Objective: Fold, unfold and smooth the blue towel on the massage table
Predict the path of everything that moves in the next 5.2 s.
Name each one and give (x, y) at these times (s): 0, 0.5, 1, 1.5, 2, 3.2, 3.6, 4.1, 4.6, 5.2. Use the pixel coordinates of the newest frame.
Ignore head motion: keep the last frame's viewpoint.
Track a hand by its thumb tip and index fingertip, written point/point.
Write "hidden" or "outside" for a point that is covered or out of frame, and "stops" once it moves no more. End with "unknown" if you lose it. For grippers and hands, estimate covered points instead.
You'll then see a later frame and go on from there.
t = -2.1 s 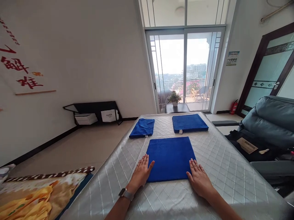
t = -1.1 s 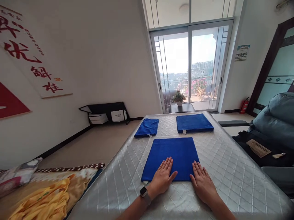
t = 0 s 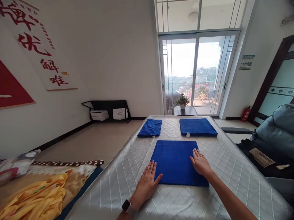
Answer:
left hand: (161, 176)/(157, 163) (192, 166)/(189, 155) (182, 155)/(177, 148) (166, 151)/(161, 146) (165, 150)/(160, 146) (194, 153)/(193, 146) (186, 148)/(184, 143) (166, 144)/(162, 140) stops
right hand: (191, 158)/(193, 151) (193, 159)/(194, 152) (192, 158)/(194, 151) (192, 158)/(194, 151) (190, 155)/(191, 148) (191, 151)/(191, 143) (191, 149)/(192, 143) (190, 148)/(192, 143) stops

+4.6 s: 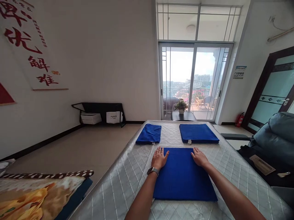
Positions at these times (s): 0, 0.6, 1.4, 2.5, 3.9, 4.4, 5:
left hand: (169, 152)/(163, 148) (169, 151)/(163, 146) (187, 154)/(183, 148) (168, 152)/(163, 147) (192, 163)/(188, 156) (166, 161)/(161, 154) (167, 161)/(160, 154)
right hand: (192, 154)/(194, 148) (192, 154)/(194, 148) (192, 154)/(194, 148) (193, 157)/(195, 150) (194, 163)/(196, 156) stops

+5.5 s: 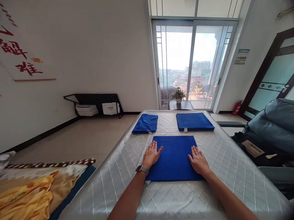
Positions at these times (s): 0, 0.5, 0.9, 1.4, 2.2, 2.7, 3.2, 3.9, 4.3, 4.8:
left hand: (162, 148)/(156, 142) (181, 158)/(179, 148) (191, 157)/(187, 148) (161, 155)/(156, 147) (162, 155)/(156, 148) (168, 157)/(164, 147) (195, 167)/(192, 155) (160, 171)/(155, 159) (157, 169)/(149, 159) (147, 164)/(146, 161)
right hand: (189, 156)/(192, 148) (189, 156)/(192, 148) (190, 156)/(192, 148) (189, 156)/(192, 148) (190, 162)/(193, 153) (191, 164)/(193, 155) stops

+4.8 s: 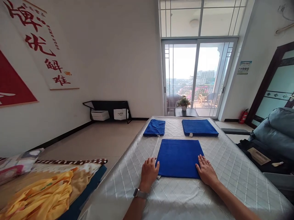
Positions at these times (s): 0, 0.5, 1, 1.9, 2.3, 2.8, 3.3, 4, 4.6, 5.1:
blue towel: (181, 156) (181, 156) (181, 156) (181, 156) (181, 156) (181, 156) (181, 156) (192, 158) (203, 158) (212, 158)
left hand: (158, 161)/(157, 159) (155, 162)/(156, 163) (169, 174)/(167, 173) (170, 177)/(168, 174) (170, 177)/(168, 175) (164, 171)/(166, 172) (166, 166)/(166, 166) (164, 165)/(168, 163) unknown
right hand: (196, 165)/(198, 157) (196, 165)/(198, 157) (199, 168)/(194, 165) (194, 175)/(192, 176) (193, 172)/(192, 173) (198, 173)/(193, 173) (203, 167)/(200, 169) (233, 168)/(226, 164) unknown

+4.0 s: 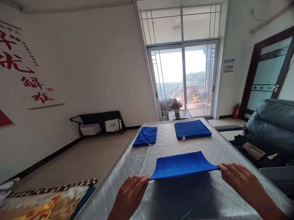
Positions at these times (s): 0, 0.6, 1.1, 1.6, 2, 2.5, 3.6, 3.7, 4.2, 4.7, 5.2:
blue towel: (182, 166) (194, 165) (204, 163) (193, 111) (191, 126) stops

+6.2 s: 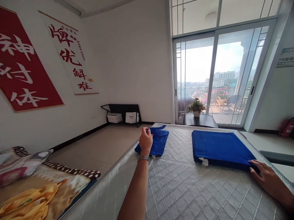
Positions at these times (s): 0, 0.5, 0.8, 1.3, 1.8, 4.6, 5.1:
blue towel: (155, 136) (153, 130) (151, 120) (176, 155) hidden outside outside
left hand: (149, 129)/(148, 128) (142, 102)/(142, 103) (142, 72)/(141, 71) unknown
right hand: (251, 170)/(249, 162) (251, 170)/(248, 162) (251, 171)/(248, 162) outside unknown

